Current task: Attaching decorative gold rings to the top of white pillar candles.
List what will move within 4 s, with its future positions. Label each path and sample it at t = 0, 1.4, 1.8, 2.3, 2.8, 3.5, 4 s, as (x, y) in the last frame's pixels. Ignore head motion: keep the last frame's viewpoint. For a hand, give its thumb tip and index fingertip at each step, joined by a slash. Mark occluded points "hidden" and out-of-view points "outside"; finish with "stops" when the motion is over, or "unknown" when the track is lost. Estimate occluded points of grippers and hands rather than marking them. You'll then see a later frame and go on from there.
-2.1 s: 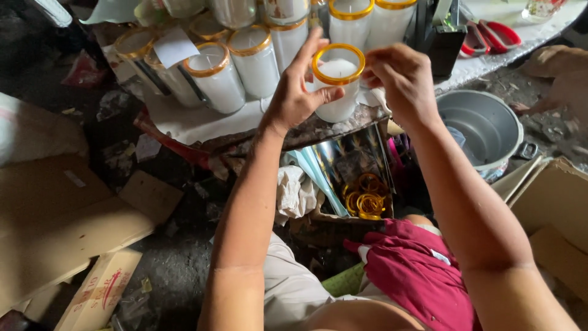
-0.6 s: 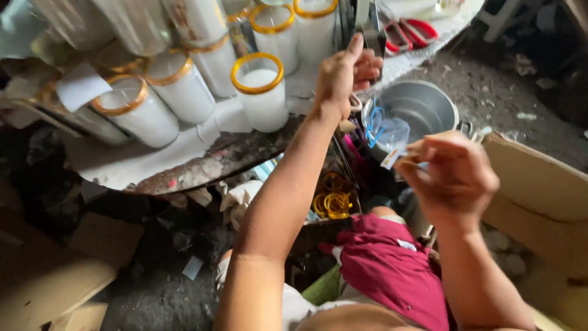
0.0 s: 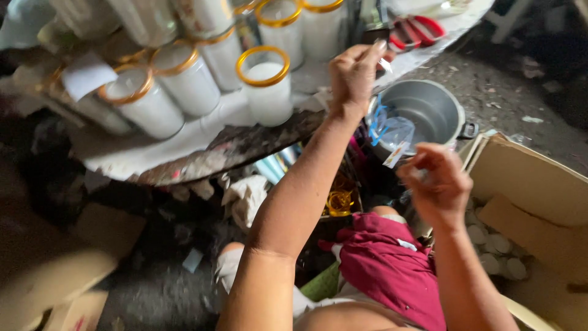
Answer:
white glass candle with gold ring: (267, 87) (267, 87) (268, 89) (269, 90) (274, 91) (272, 100) (281, 100)
left hand: (382, 45)/(388, 53) (302, 80)/(225, 54) (295, 99)/(248, 61) (290, 111)/(234, 56) (300, 106)/(249, 55) (281, 120)/(250, 46) (294, 113)/(254, 60)
right hand: (402, 166)/(418, 147) (306, 156)/(308, 142) (338, 79)/(349, 80) (285, 88)/(276, 80) (300, 127)/(305, 132) (298, 89)/(287, 57) (293, 63)/(284, 56)

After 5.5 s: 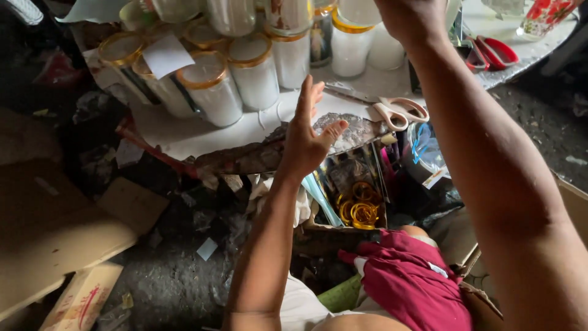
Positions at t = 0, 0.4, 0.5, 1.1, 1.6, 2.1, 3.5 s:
white-handled scissors: (384, 106) (384, 106) (384, 106) (385, 101) hidden hidden (386, 183)
left hand: (343, 122)/(306, 76) (346, 126)/(309, 78) (348, 126)/(311, 77) (342, 120)/(318, 83) (349, 122)/(330, 88) (347, 135)/(340, 114) (353, 141)/(334, 129)

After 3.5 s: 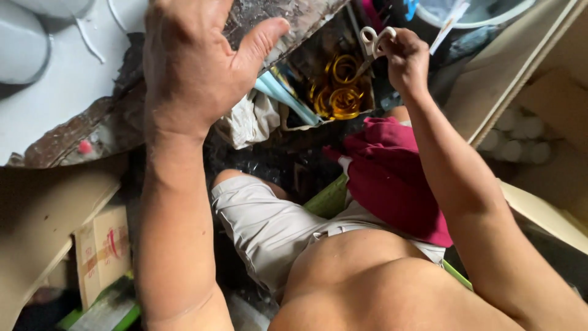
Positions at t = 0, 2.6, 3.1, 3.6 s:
white-handled scissors: (372, 50) hidden (37, 127) outside
right hand: (383, 41)/(381, 46) (429, 148)/(431, 150) (461, 129)/(458, 127) outside

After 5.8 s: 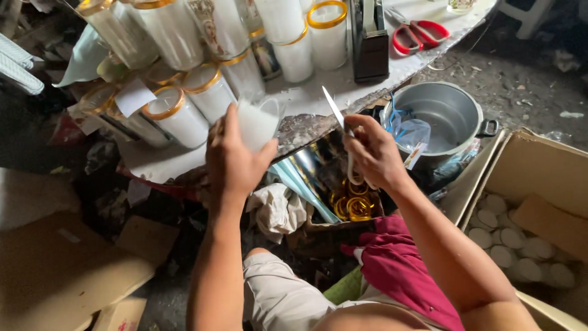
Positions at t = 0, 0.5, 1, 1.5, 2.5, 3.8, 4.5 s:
white-handled scissors: (347, 133) (318, 130) (310, 103) (301, 134) (316, 121) (287, 148) (290, 139)
white glass candle without ring: (256, 123) (270, 113) (272, 114) stops
left hand: (274, 144)/(235, 106) (288, 131)/(239, 104) (283, 130)/(244, 109) (289, 134)/(247, 110) (288, 132)/(249, 110) (289, 137)/(251, 112) (286, 141)/(248, 113)
right hand: (345, 141)/(343, 119) (325, 137)/(315, 121) (303, 104)/(293, 98) (305, 125)/(298, 118) (311, 109)/(299, 97) (300, 144)/(290, 134) (306, 142)/(301, 132)

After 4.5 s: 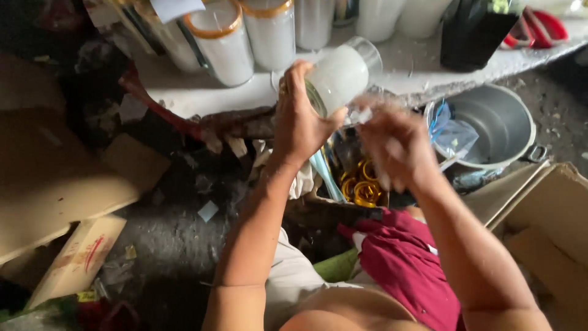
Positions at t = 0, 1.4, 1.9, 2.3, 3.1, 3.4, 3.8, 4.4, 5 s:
white-handled scissors: (364, 118) (417, 86) (371, 131) (367, 126) (402, 114) (393, 119) (410, 98) (386, 118) (381, 131)
white glass candle without ring: (341, 77) (357, 90) (356, 94) (358, 90) (363, 111) (364, 101) (351, 96) (343, 91) (341, 87)
left hand: (341, 114)/(310, 67) (357, 125)/(333, 86) (351, 118)/(332, 94) (352, 123)/(333, 94) (351, 137)/(344, 110) (343, 139)/(344, 116) (348, 129)/(326, 89) (347, 122)/(313, 77) (344, 118)/(307, 75)
right hand: (370, 123)/(367, 110) (398, 106)/(395, 84) (368, 135)/(366, 116) (376, 129)/(374, 111) (399, 113)/(389, 97) (399, 119)/(386, 103) (409, 111)/(395, 95) (383, 130)/(376, 123) (398, 123)/(388, 110)

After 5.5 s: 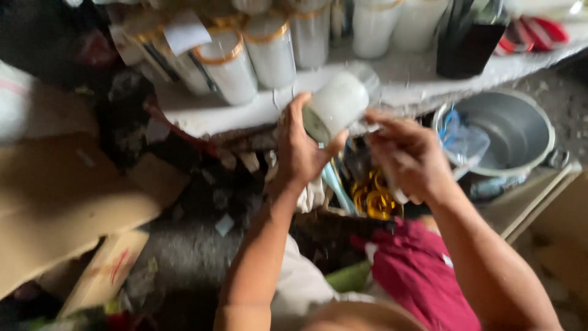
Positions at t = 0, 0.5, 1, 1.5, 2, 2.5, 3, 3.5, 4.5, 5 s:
white-handled scissors: (372, 131) (396, 103) (363, 135) (385, 122) (358, 150) (380, 103) (405, 132) (406, 82) (415, 66) (402, 57)
white glass candle without ring: (340, 103) (341, 98) (330, 125) (318, 141) (319, 130) (317, 129) (303, 135) (338, 74) (337, 82) (337, 82)
left hand: (340, 135)/(308, 94) (345, 134)/(311, 90) (349, 153)/(302, 120) (289, 154)/(311, 152) (285, 145)/(316, 146) (280, 145)/(320, 142) (326, 175)/(302, 128) (361, 116)/(316, 63) (344, 32)/outside (338, 26)/(338, 4)
right hand: (377, 134)/(369, 124) (363, 139)/(356, 120) (368, 149)/(358, 128) (382, 139)/(372, 119) (379, 148)/(362, 137) (371, 145)/(355, 129) (399, 109)/(390, 90) (411, 86)/(406, 74) (447, 97)/(432, 74) (435, 74)/(419, 64)

